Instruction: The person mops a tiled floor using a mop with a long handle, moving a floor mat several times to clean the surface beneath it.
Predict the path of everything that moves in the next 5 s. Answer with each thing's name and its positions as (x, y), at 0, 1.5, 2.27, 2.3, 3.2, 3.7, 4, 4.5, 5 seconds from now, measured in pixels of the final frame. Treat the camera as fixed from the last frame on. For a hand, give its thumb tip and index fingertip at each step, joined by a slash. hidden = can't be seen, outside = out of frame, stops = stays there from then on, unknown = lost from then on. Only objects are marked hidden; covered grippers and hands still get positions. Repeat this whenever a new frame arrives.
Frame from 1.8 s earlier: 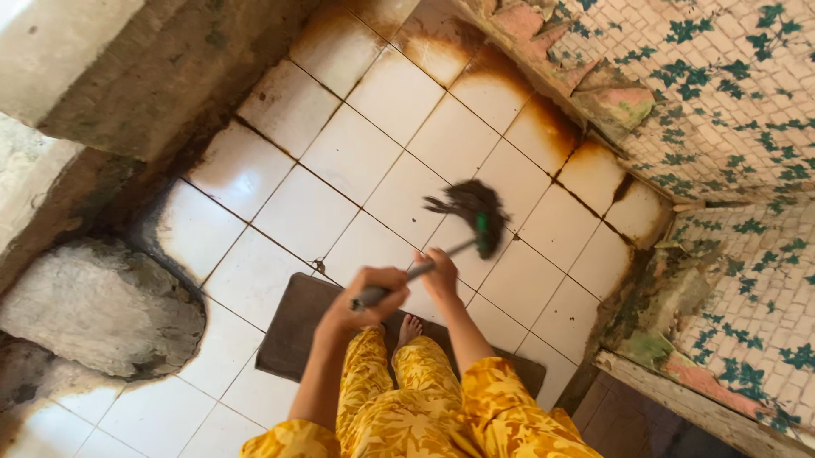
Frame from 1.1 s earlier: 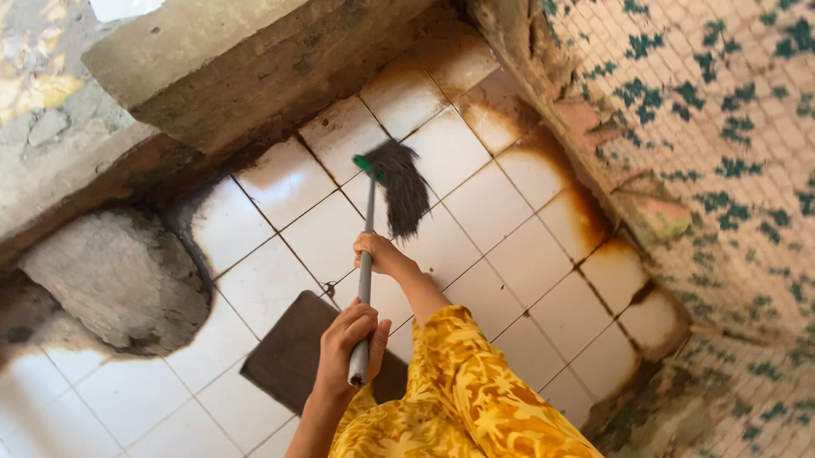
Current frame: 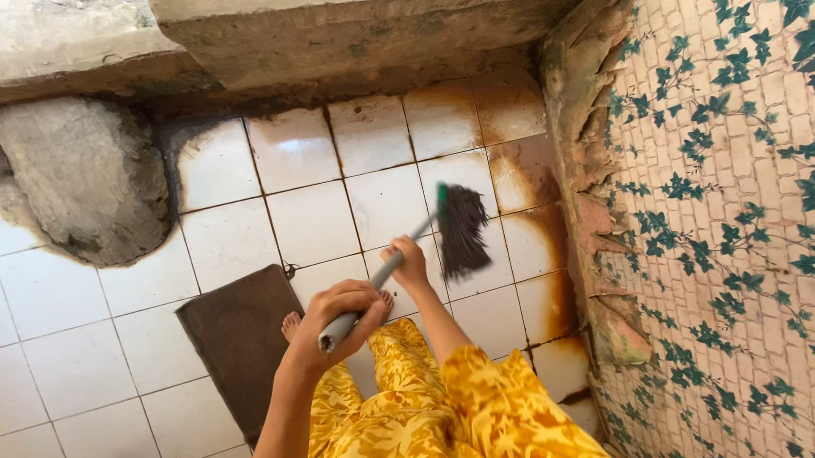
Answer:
string mop with grey handle: (420, 232) (152, 185) (228, 225) (208, 223) (300, 380) (343, 439) (234, 429) outside outside
left hand: (383, 309)/(379, 313) (65, 300)/(41, 317) (100, 349)/(96, 356) (72, 353)/(67, 361) outside outside outside outside outside
right hand: (385, 253)/(395, 257) (171, 231)/(183, 229) (233, 264)/(244, 265) (217, 264)/(229, 264) (282, 367)/(291, 372) (318, 413)/(324, 417) (193, 398)/(203, 405) outside outside

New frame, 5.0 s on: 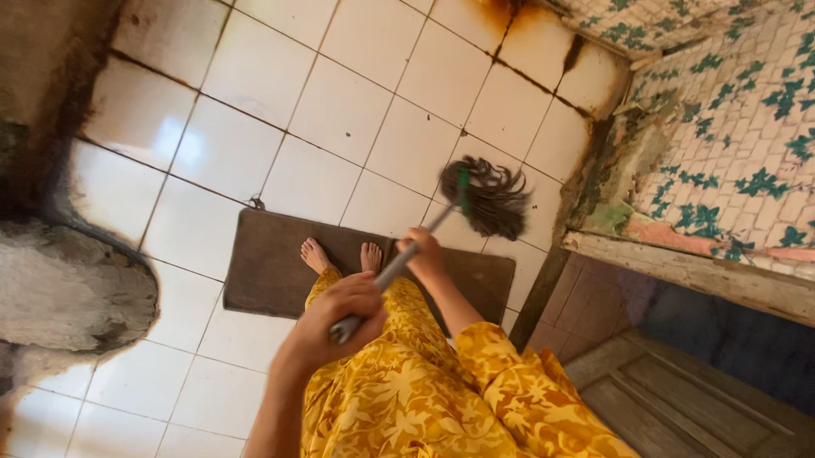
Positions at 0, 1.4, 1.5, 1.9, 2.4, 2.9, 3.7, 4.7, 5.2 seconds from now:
string mop with grey handle: (436, 223) (161, 116) (192, 138) (320, 64) (353, 52) (375, 110) (510, 122) (361, 79) (484, 184)
left hand: (384, 316)/(366, 325) (106, 259)/(81, 275) (122, 247)/(95, 261) (302, 157)/(286, 162) (337, 150)/(322, 152) (298, 201)/(275, 200) (465, 146)/(450, 143) (326, 159)/(315, 171) (435, 219)/(431, 214)
right hand: (401, 244)/(407, 246) (151, 182)/(172, 173) (174, 186)/(186, 187) (315, 113)/(324, 99) (328, 134)/(358, 102) (320, 155)/(325, 155) (454, 131)/(458, 144) (305, 128)/(314, 135) (435, 201)/(443, 206)

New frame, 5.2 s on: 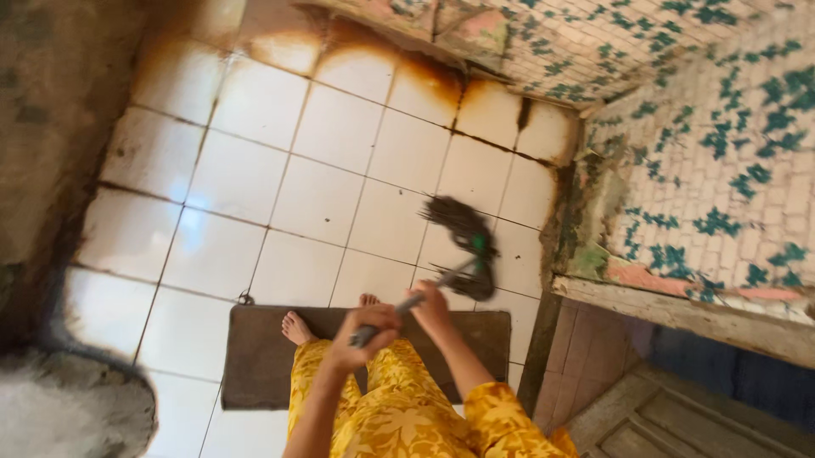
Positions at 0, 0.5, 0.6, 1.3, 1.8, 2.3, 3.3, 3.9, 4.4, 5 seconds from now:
string mop with grey handle: (446, 279) (287, 285) (198, 290) (68, 332) (195, 347) outside outside outside outside outside
left hand: (394, 335)/(391, 329) (205, 388)/(193, 391) (116, 424)/(102, 437) outside (45, 448)/(53, 446) outside outside outside outside outside
right hand: (406, 291)/(415, 294) (278, 302)/(287, 302) (203, 315)/(220, 316) (67, 360)/(90, 360) (202, 350)/(220, 354) (75, 378)/(92, 372) outside outside outside outside

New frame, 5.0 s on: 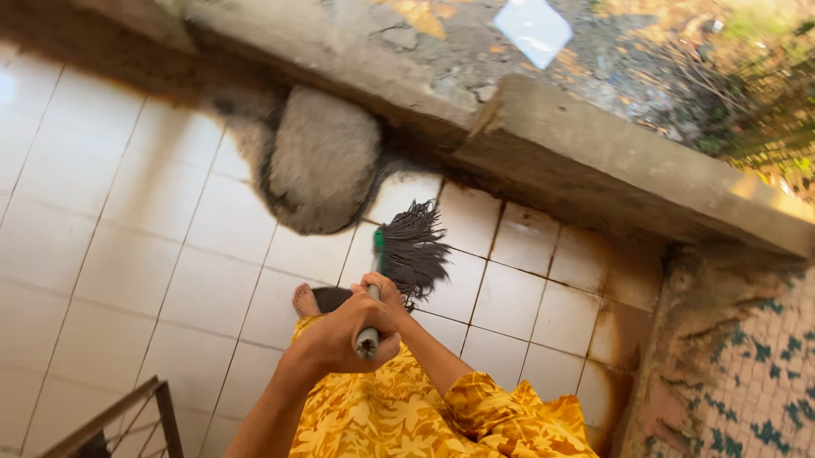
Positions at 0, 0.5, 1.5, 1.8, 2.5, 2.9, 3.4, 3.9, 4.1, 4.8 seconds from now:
string mop with grey handle: (377, 274) (91, 261) outside outside outside outside outside outside outside outside
left hand: (389, 341)/(370, 344) (112, 310)/(99, 319) outside outside outside outside outside outside outside outside
right hand: (353, 289)/(365, 294) (123, 287)/(138, 284) outside outside outside outside outside outside outside outside

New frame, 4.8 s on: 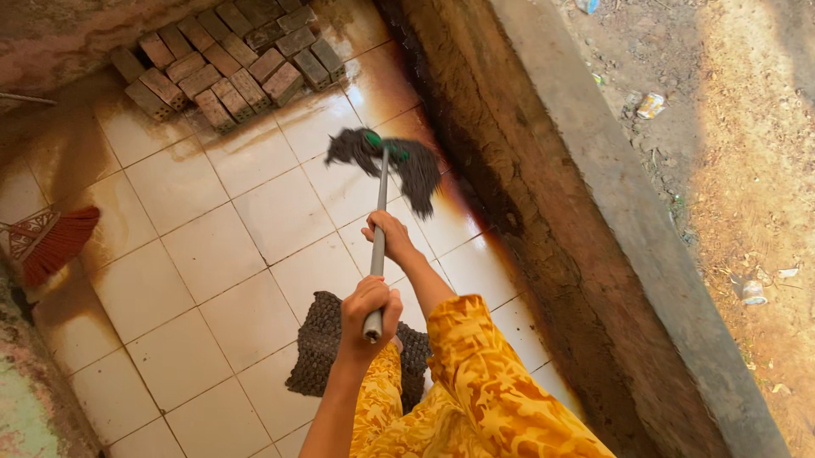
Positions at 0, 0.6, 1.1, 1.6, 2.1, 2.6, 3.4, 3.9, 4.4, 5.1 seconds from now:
string mop with grey handle: (382, 204) (409, 241) (309, 5) (343, 87) (168, 125) (83, 132) (57, 160) (128, 178) (241, 173) (65, 255)
left hand: (395, 289)/(383, 305) (340, 229)/(330, 237) outside/(267, 5) (269, 97)/(247, 90) (38, 168)/(22, 172) outside outside (2, 260)/outside (151, 256)/(153, 263) outside
right hand: (364, 231)/(375, 228) (384, 246)/(391, 252) (304, 55)/(315, 58) (331, 138)/(340, 145) (176, 191)/(186, 194) (113, 208)/(119, 201) (99, 232)/(112, 226) (160, 250)/(169, 245) (262, 231)/(272, 228) (100, 321)/(106, 317)

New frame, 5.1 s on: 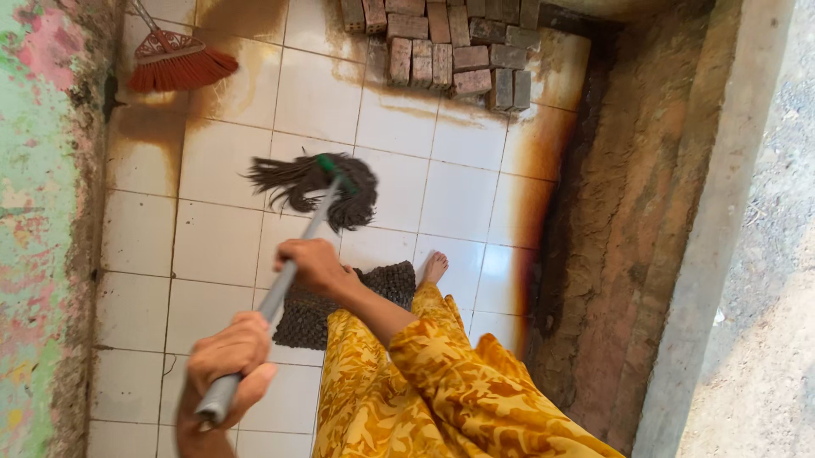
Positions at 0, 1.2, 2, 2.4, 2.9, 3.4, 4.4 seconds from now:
string mop with grey handle: (317, 221) (571, 273) (564, 276) (549, 282) (447, 297) (252, 351) (333, 371)
left hand: (270, 369)/(239, 375) (565, 311)/(554, 310) (564, 290)/(553, 294) (555, 310)/(546, 307) (432, 389)/(414, 395) outside outside
right hand: (278, 265)/(283, 264) (507, 266)/(516, 271) (516, 265)/(517, 264) (504, 274)/(506, 270) (407, 301)/(417, 302) (246, 372)/(254, 365) (323, 374)/(336, 370)

